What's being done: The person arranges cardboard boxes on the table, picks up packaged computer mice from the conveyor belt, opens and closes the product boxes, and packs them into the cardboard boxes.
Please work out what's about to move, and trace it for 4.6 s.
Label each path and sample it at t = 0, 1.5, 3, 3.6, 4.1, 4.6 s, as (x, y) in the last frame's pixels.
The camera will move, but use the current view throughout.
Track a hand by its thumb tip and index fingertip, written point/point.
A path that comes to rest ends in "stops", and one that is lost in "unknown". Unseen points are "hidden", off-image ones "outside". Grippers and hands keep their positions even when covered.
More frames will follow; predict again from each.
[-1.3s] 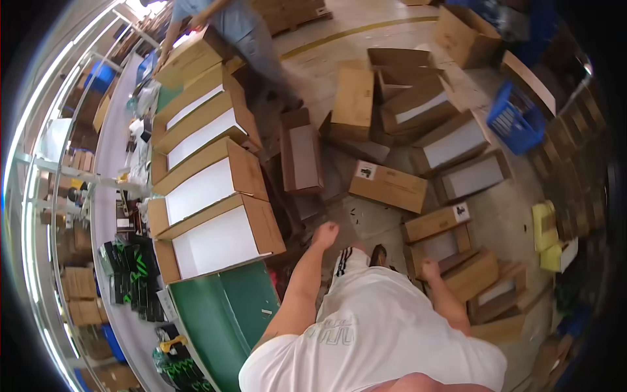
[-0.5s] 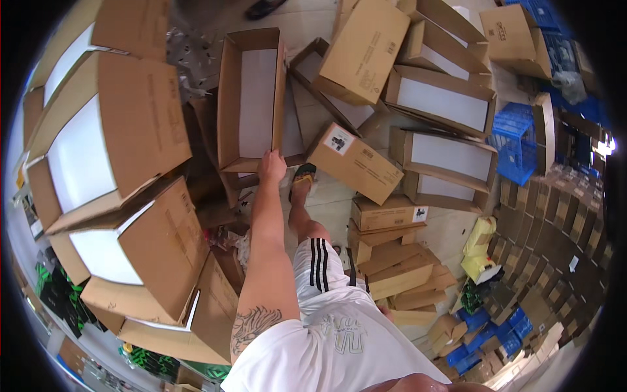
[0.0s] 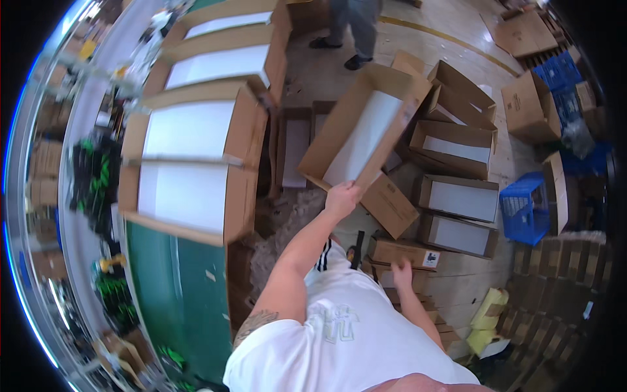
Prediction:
open brown cardboard carton: (364, 129) (195, 351) (192, 368) stops
black and green mouse box: hidden (168, 355) outside outside outside outside
left hand: (354, 197)/(356, 193) (297, 381)/(299, 379) outside outside outside outside
right hand: (394, 265)/(402, 259) (182, 329)/(180, 321) outside outside outside outside

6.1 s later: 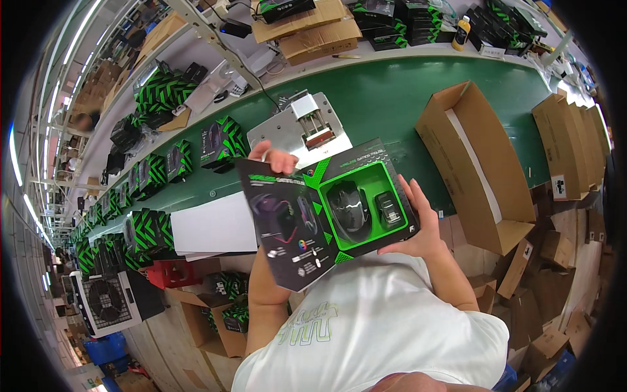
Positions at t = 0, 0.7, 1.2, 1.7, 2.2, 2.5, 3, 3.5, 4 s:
black and green mouse box: (361, 201) (455, 172) (498, 111) (446, 128) (436, 151) stops
black and green mouse box: (292, 100) (292, 100) (292, 100) (292, 100) (292, 100) (292, 100) (292, 100) (296, 108) (378, 121)
left hand: (273, 177)/(279, 138) (403, 221)/(412, 220) (337, 205)/(337, 197) (346, 204)/(347, 194) (311, 225)/(329, 199) (182, 325)/(289, 335) (268, 246)/(272, 243) (274, 268)/(279, 265) (292, 267)/(289, 268)
right hand: (382, 252)/(409, 179) (444, 233)/(439, 148) (505, 136)/(504, 129) (442, 154)/(441, 160) (428, 192)/(426, 189) (431, 182)/(426, 167) (356, 103)/(352, 101) (328, 106)/(325, 101) (442, 123)/(458, 90)

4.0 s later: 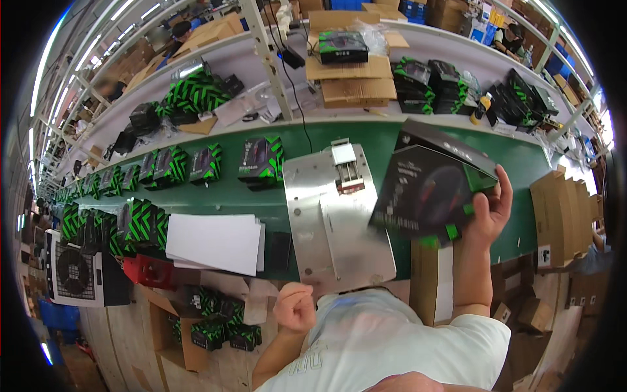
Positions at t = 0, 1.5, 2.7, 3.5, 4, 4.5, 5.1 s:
black and green mouse box: (434, 184) (398, 263) (402, 272) (459, 254) (445, 264) (447, 257) (447, 257)
black and green mouse box: (261, 158) (261, 158) (261, 158) (261, 158) (261, 158) (261, 158) (290, 160)
left hand: (311, 295)/(306, 296) (391, 262)/(388, 226) (382, 276)/(380, 251) (361, 254)/(351, 220) (325, 258)/(321, 239) (309, 260)/(306, 247) (281, 172)/(265, 171)
right hand: (467, 192)/(484, 167) (409, 299)/(439, 252) (414, 274)/(413, 238) (480, 261)/(468, 251) (452, 275)/(446, 279) (449, 276)/(456, 292) (370, 258)/(374, 268)

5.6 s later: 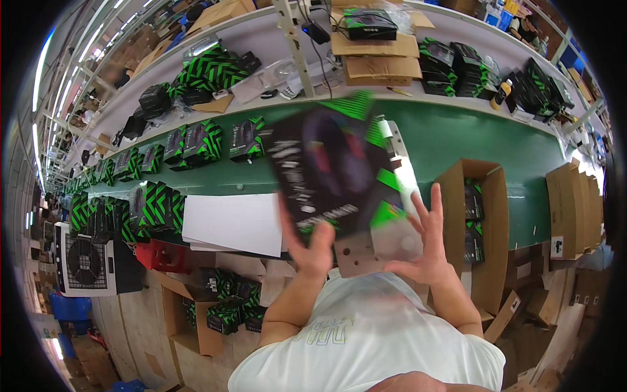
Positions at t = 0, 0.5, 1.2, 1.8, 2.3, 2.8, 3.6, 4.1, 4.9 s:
black and green mouse box: (333, 169) (406, 214) (443, 217) (419, 234) (423, 236) (437, 242) (506, 255) (476, 276) (453, 285)
left hand: (325, 224)/(282, 192) (402, 268)/(405, 230) (430, 244)/(424, 221) (381, 209)/(382, 201) (352, 179)/(358, 156) (373, 194)/(373, 174) (418, 258)/(430, 232) (373, 233)/(378, 217) unknown
right hand: (390, 260)/(424, 207) (420, 254)/(439, 215) (457, 255)/(484, 222) (429, 267)/(435, 230) (426, 280)/(460, 218) (471, 256)/(450, 219) (506, 284)/(528, 269) (481, 283)/(495, 267) (454, 297)/(465, 290)

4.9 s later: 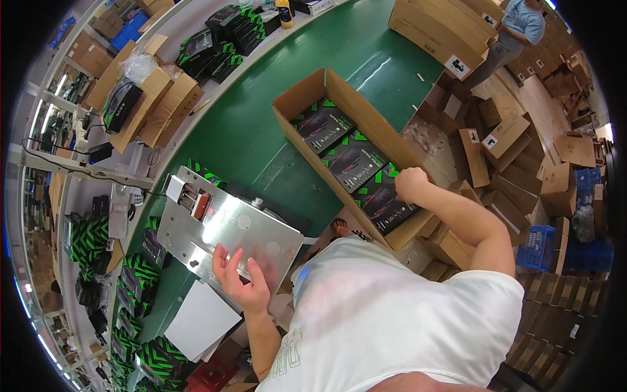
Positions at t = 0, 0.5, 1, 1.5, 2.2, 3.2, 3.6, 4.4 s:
black and green mouse box: (385, 201) (387, 198) (371, 192) stops
black and green mouse box: (204, 173) (204, 173) (204, 173) (234, 164) (153, 222) (222, 201) (306, 192) (258, 217)
right hand: (399, 204)/(404, 188) (381, 191)/(389, 177) (336, 168)/(311, 151) (280, 232)/(270, 233) (286, 223)/(279, 224) (268, 226)/(242, 201) (346, 185)/(339, 174) (309, 241)/(280, 175)

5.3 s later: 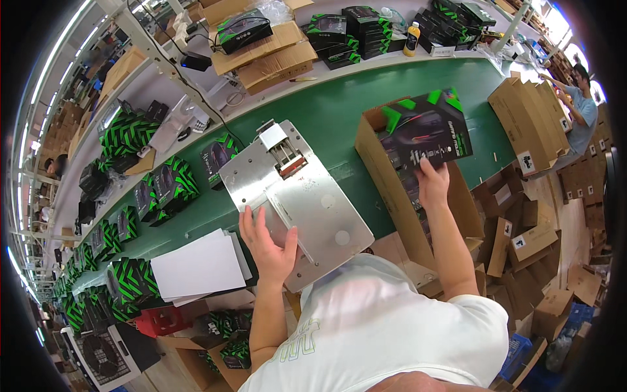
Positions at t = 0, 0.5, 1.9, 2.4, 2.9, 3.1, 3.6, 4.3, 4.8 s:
black and green mouse box: (423, 129) (408, 141) (398, 146) stops
black and green mouse box: (221, 159) (221, 159) (259, 148) (218, 178) (321, 230) (362, 225) (326, 202) (368, 239) (337, 209)
left hand: (291, 230)/(261, 209) (251, 213)/(234, 204) (258, 152)/(246, 145) (218, 189)/(204, 185) (262, 223)/(255, 201) (324, 226)/(302, 198) (352, 245)/(336, 211) (351, 240)/(354, 207) (314, 170)/(317, 165)
right hand: (421, 159)/(424, 148) (410, 163)/(426, 176) (342, 236)/(339, 232) (339, 235)/(335, 232) (390, 257)/(385, 182) (399, 265)/(393, 221) (376, 226)/(357, 183) (400, 264)/(399, 216) (359, 243)/(356, 187)

